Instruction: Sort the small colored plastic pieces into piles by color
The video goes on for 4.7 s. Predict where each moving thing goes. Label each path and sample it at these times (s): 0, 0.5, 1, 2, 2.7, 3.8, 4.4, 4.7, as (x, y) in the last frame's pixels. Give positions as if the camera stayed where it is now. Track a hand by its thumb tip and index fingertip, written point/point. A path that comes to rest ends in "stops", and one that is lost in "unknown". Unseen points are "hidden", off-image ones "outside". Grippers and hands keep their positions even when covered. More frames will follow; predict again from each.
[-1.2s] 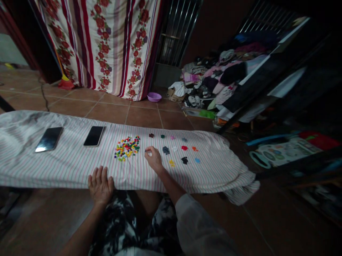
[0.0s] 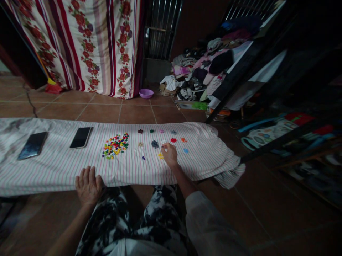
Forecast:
left hand: (99, 176)/(94, 166) (99, 176)/(94, 166) (99, 176)/(94, 166) (99, 176)/(95, 166) (99, 176)/(94, 167) (98, 176)/(95, 167) (95, 167)/(97, 163) (94, 156)/(92, 151)
right hand: (163, 148)/(162, 146) (159, 149)/(158, 149) (161, 149)/(157, 149) (163, 150)/(157, 148) (136, 154)/(131, 153) (117, 154)/(112, 151) (120, 152)/(116, 149) (119, 152)/(115, 149)

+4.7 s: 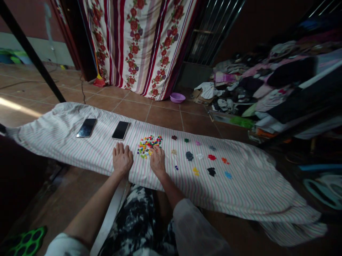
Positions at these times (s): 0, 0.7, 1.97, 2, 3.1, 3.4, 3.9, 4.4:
small white plastic piece: hidden hidden (179, 152) (181, 152) (195, 158) (194, 158) hidden hidden
left hand: (131, 152)/(129, 146) (128, 154)/(129, 150) (127, 154)/(127, 153) stops
right hand: (153, 154)/(149, 150) (141, 150)/(137, 148) (181, 155)/(178, 151) (183, 155)/(180, 152) (196, 160)/(192, 158) (196, 160)/(191, 158) (197, 159)/(192, 157) (172, 153)/(167, 149)

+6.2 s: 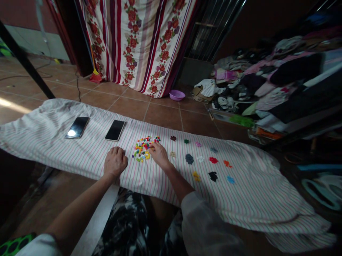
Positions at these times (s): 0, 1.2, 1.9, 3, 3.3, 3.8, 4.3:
small dark blue plastic piece: (149, 147) (180, 156) (175, 171) stops
right hand: (151, 149)/(148, 148) (181, 159)/(178, 156) (180, 175)/(174, 170) (174, 175)/(171, 171) (178, 172)/(174, 168) (157, 152)/(152, 152) (143, 143)/(140, 144)

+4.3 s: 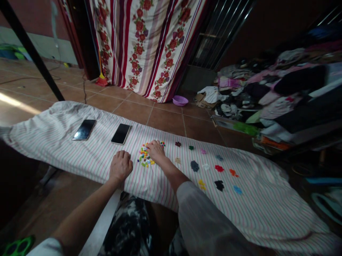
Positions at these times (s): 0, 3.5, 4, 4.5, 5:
right hand: (149, 148)/(145, 148) (236, 190)/(232, 186) (236, 182)/(232, 179) (167, 160)/(162, 158) (156, 156)/(153, 156)

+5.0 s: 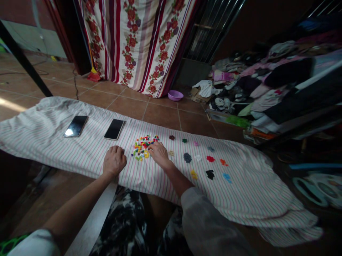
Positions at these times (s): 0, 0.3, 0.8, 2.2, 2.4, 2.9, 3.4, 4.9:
small dark brown plastic piece: hidden (149, 147) (170, 142) (172, 138) hidden hidden hidden hidden
right hand: (150, 150)/(147, 150) (150, 149)/(148, 148) (170, 144)/(169, 143) (175, 138)/(171, 136) (163, 142)/(159, 141) (150, 146)/(147, 146) (149, 146)/(148, 146) (176, 141)/(175, 141)

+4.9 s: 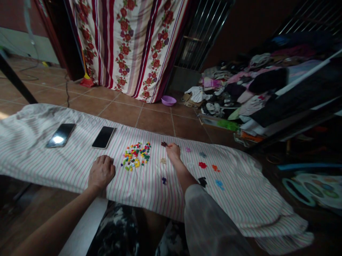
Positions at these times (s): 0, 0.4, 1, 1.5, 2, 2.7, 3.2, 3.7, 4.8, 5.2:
small yellow plastic piece: hidden hidden hidden hidden hidden hidden hidden hidden (137, 155) (143, 157)
right hand: (168, 148)/(167, 147) (168, 148)/(166, 145) (167, 149)/(166, 146) (167, 150)/(163, 147) (142, 155)/(135, 153) (141, 155)/(136, 153) (139, 153)/(136, 153) (139, 153)/(136, 153) (139, 154)/(138, 153) (145, 156)/(144, 155)

